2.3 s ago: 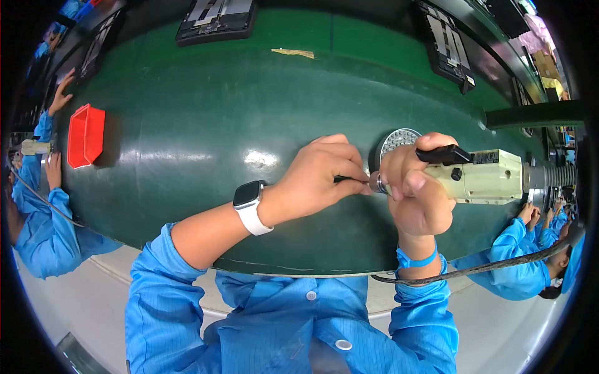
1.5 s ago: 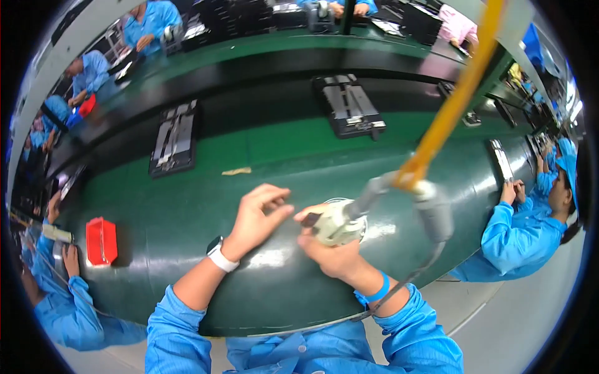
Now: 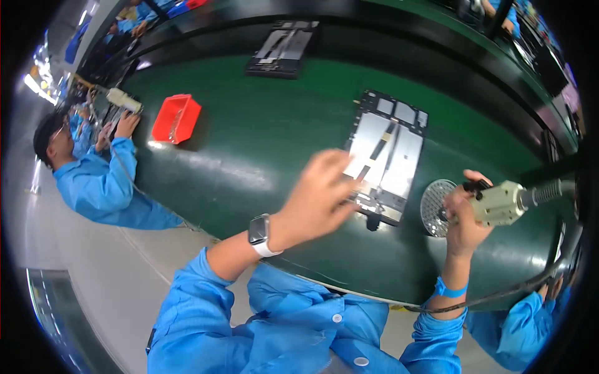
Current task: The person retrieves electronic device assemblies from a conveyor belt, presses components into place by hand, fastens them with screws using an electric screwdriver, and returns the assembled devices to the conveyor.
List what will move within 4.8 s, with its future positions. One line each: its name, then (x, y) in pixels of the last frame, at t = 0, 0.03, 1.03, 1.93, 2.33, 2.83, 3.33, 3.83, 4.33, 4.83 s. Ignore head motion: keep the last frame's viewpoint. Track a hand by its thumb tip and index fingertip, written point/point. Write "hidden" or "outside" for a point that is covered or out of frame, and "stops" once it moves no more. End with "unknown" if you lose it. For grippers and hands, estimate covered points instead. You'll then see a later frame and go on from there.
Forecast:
cream electric screwdriver: (496, 204) (497, 206) (495, 204) (480, 207) (476, 208) (509, 172) (496, 168) (495, 164) (492, 164) (469, 199)
left hand: (354, 209)/(363, 188) (361, 218)/(374, 198) (389, 223)/(396, 216) (390, 223)/(396, 216) (388, 224)/(395, 215) (387, 226)/(396, 215) (388, 225)/(396, 216) (376, 222)/(396, 214) (373, 219)/(391, 216) (367, 219)/(389, 215)
right hand: (456, 195)/(468, 170) (457, 197)/(470, 173) (451, 198)/(462, 169) (436, 204)/(449, 176) (430, 203)/(443, 183) (479, 160)/(478, 143) (462, 160)/(465, 146) (460, 157)/(463, 146) (457, 157)/(461, 147) (417, 194)/(425, 164)

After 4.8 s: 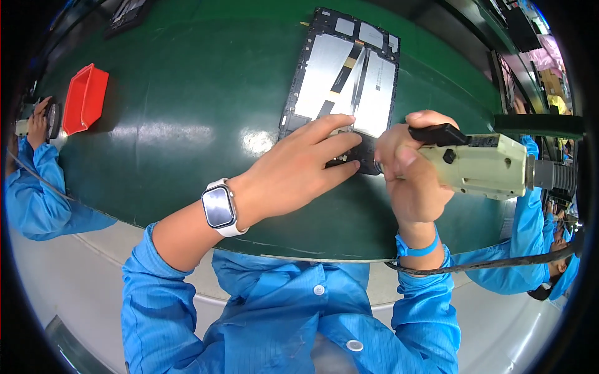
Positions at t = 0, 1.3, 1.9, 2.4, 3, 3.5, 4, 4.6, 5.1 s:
cream electric screwdriver: (475, 165) (486, 174) (487, 175) (485, 177) (493, 179) (490, 180) (494, 173) (485, 177) (492, 170)
black and silver tablet assembly: (128, 12) (128, 12) (128, 12) (128, 12) (128, 12) (128, 12) (128, 12) (98, 26) (110, 4)
left hand: (329, 172)/(356, 165) (350, 170)/(357, 160) (350, 169)/(356, 161) (350, 170)/(355, 163) (350, 169)/(354, 161) (352, 170)/(356, 163) (330, 124)/(333, 87) (82, 45)/(85, 46) (105, 13)/(109, 12)
right hand: (404, 150)/(415, 108) (417, 164)/(433, 117) (423, 165)/(434, 113) (414, 168)/(430, 120) (429, 166)/(433, 107) (424, 170)/(434, 116) (451, 160)/(458, 121) (445, 158)/(458, 135) (454, 150)/(465, 129)

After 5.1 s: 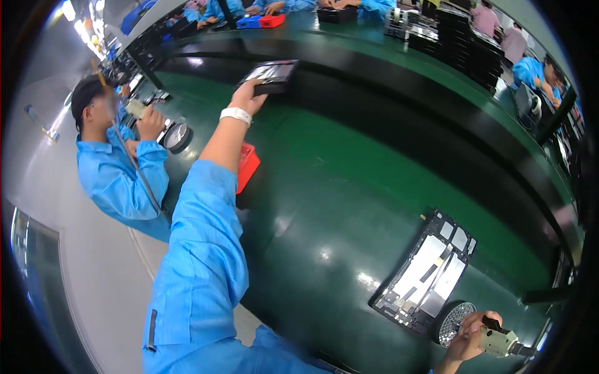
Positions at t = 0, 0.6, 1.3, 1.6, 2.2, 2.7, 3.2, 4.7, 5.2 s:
cream electric screwdriver: (496, 340) (493, 342) (495, 341) (496, 342) (497, 341) (491, 338) (491, 341) (478, 339) (497, 347)
black and silver tablet assembly: (270, 76) (348, 189) (360, 207) (357, 214) (353, 214) (286, 89) (287, 109) (287, 109) hidden
left hand: (260, 78)/(262, 78) (317, 245)/(312, 203) (328, 261)/(323, 219) (325, 263)/(324, 220) (328, 262)/(322, 222) (268, 102)/(264, 97) (339, 131)/(338, 117) (403, 325)/(414, 321) (395, 322)/(412, 317)
right hand: (477, 325)/(491, 310) (467, 333)/(485, 312) (471, 331)/(489, 309) (472, 332)/(488, 309) (472, 331)/(490, 309) (465, 326)/(483, 306) (461, 326)/(480, 309) (448, 320)/(459, 306) (482, 327)/(491, 305)

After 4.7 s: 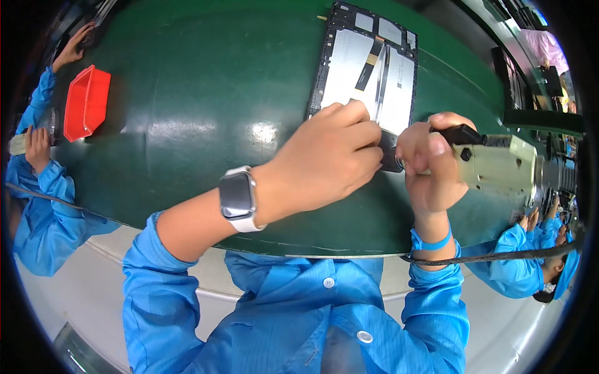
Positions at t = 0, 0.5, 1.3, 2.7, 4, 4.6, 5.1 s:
cream electric screwdriver: (491, 165) (517, 179) (517, 171) (513, 162) (487, 161) (496, 154) (509, 164)
black and silver tablet assembly: (367, 82) (366, 87) (366, 87) outside outside stops
black and silver tablet assembly: hidden hidden (510, 81) (510, 81) (510, 81) (509, 70) (403, 74)
left hand: (367, 169)/(379, 158) (356, 169)/(375, 155) (359, 175)/(371, 156) (318, 11)/outside (468, 92)/(476, 63) (485, 54)/(477, 36) (329, 109)/(323, 70)
right hand: (431, 140)/(437, 117) (485, 147)/(483, 114) (480, 136)/(483, 106) (481, 140)/(484, 123) (475, 151)/(492, 137) (473, 147)/(491, 136) (485, 145)/(505, 139)

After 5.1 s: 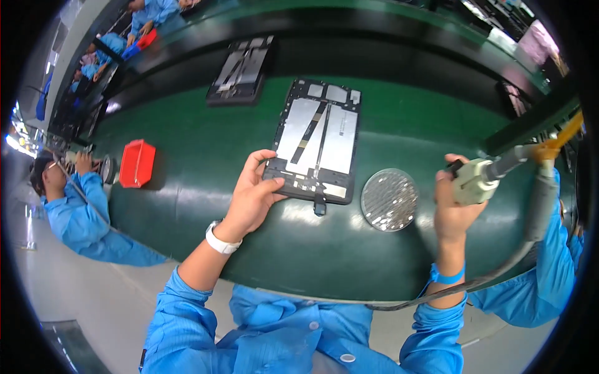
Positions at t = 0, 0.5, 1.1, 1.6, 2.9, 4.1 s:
cream electric screwdriver: (473, 181) (476, 179) (477, 182) (428, 201) (401, 196) (378, 194)
black and silver tablet assembly: (316, 140) (304, 164) (307, 161) (304, 160) (308, 165) (307, 165)
left hand: (280, 179)/(276, 152) (307, 232)/(320, 224) (320, 221)/(331, 210) (322, 225)/(331, 217) (320, 233)/(336, 216) (320, 232)/(335, 216)
right hand: (438, 175)/(458, 158) (437, 174)/(455, 157) (436, 173)/(454, 157) (379, 197)/(390, 163) (375, 196)/(372, 154) (357, 196)/(353, 165)

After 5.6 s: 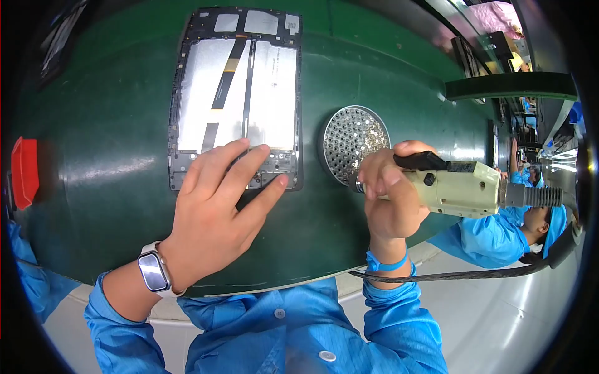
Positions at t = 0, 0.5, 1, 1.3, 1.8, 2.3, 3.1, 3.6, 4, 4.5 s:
cream electric screwdriver: (451, 188) (455, 171) (396, 184) (436, 162) (476, 160) (467, 162) (475, 161) (455, 157) (486, 158) (431, 144)
black and silver tablet assembly: (239, 96) (213, 105) (204, 107) (201, 114) (224, 109) (243, 107) (182, 15) (151, 18) (141, 2) outside
left hand: (251, 206)/(276, 181) (265, 212)/(281, 183) (273, 203)/(278, 182) (266, 202)/(276, 173) (247, 198)/(256, 176) (248, 197)/(254, 176) (162, 74)/(151, 52) (140, 34)/(122, 17) (139, 20)/(117, 6) (302, 9)/outside
right hand: (386, 173)/(406, 144) (368, 160)/(360, 75) (313, 164)/(301, 104) (352, 152)/(355, 85) (420, 137)/(420, 86) (405, 135)/(410, 87) (413, 146)/(424, 110) (399, 148)/(408, 119) (427, 144)/(438, 110) (415, 142)/(436, 110)

